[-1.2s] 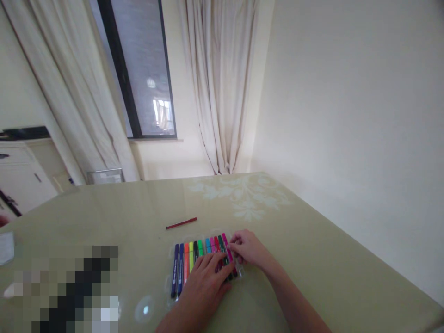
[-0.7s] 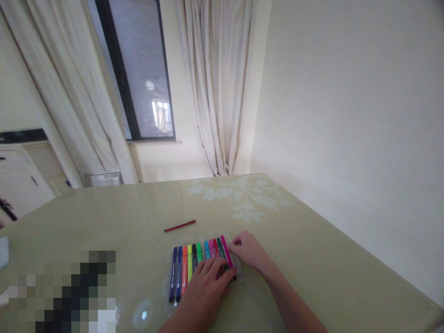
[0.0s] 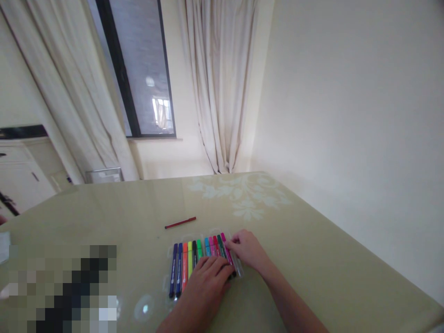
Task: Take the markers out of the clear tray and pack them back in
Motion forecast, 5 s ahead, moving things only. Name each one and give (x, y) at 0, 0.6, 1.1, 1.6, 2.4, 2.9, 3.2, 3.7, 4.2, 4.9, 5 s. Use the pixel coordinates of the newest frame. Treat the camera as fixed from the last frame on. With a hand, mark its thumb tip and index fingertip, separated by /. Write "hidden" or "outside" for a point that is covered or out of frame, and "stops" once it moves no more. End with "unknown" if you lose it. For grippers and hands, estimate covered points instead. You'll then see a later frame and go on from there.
dark red marker: (180, 223) (180, 223) (175, 229) (195, 229) (233, 252) (235, 253) (235, 254) (234, 252) stops
left hand: (226, 279)/(236, 271) (180, 239)/(189, 226) (164, 237)/(166, 229) (189, 233)/(191, 232) (228, 286)/(243, 268) (230, 288)/(244, 271) (233, 288)/(245, 272) (231, 289)/(243, 267) (222, 273)/(229, 256) (222, 276)/(221, 249) (220, 276)/(221, 251)
right hand: (227, 243)/(230, 253) (227, 242)/(231, 250) (226, 237)/(229, 247) (215, 236)/(214, 241) (228, 246)/(226, 237) (233, 247)/(233, 231) (231, 250)/(232, 234) (232, 245)/(229, 227) (231, 238)/(223, 234) stops

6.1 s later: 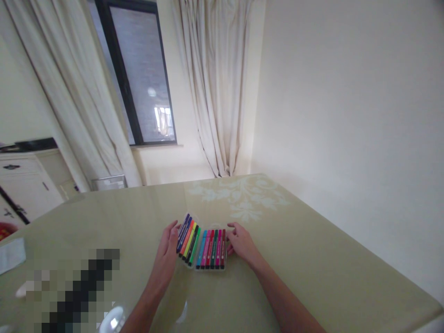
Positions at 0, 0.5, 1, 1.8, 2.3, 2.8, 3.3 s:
clear plastic marker case: (201, 246) (209, 242) (209, 242) (208, 240) (208, 240) (207, 246) (208, 246)
black smartphone: (82, 291) (82, 291) (82, 291) (82, 291) (82, 291) (90, 282) (96, 276)
left hand: (176, 228)/(180, 222) (202, 259)/(211, 234) (201, 258)/(210, 234) (205, 253)/(211, 231) (209, 255)/(212, 233) unknown
right hand: (227, 230)/(225, 226) (217, 225)/(215, 226) (209, 242)/(221, 218) (207, 242)/(212, 223) (206, 239)/(212, 226) (211, 241)/(212, 232) (212, 240)/(213, 232)

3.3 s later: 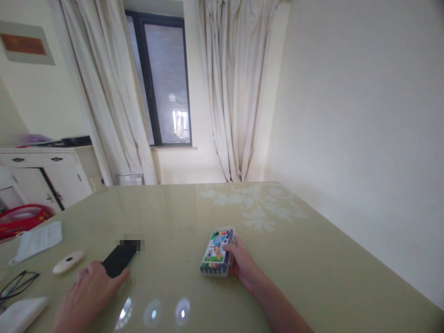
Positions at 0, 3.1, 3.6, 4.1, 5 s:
black smartphone: (113, 265) hidden hidden hidden (122, 255)

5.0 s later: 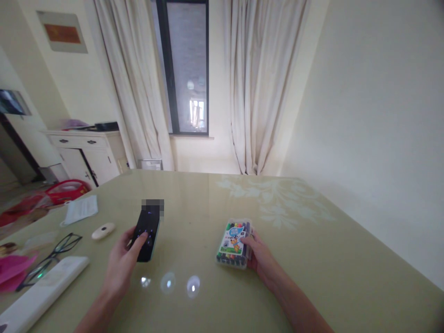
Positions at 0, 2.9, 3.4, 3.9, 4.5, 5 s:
clear plastic marker case: (235, 243) (238, 238) (244, 235) (241, 241) (244, 240) (236, 243)
black smartphone: (146, 232) hidden (134, 252) stops
right hand: (238, 238)/(239, 229) (244, 230)/(244, 226) (250, 224)/(250, 224) (257, 220)/(254, 229) (253, 224)/(251, 223) (252, 225)/(248, 225)

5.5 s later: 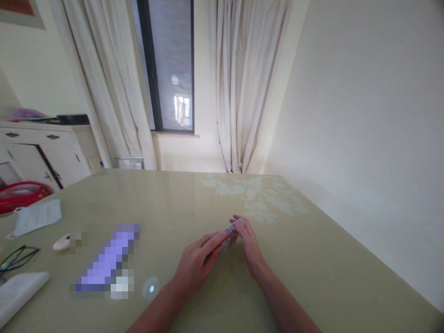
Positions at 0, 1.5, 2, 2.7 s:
left hand: (219, 248)/(229, 233) (225, 267)/(223, 233) (217, 260)/(217, 232) (221, 261)/(215, 231)

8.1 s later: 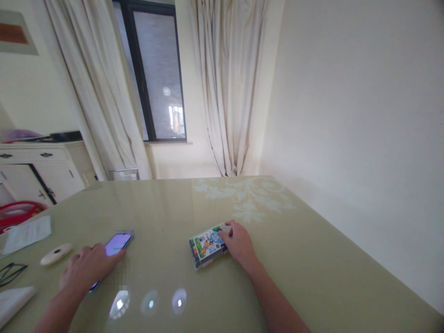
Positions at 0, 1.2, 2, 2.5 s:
black smartphone: (108, 256) (101, 262) stops
left hand: (121, 247)/(104, 253) (206, 261)/(210, 242) (198, 245)/(202, 235) (199, 245)/(202, 236)

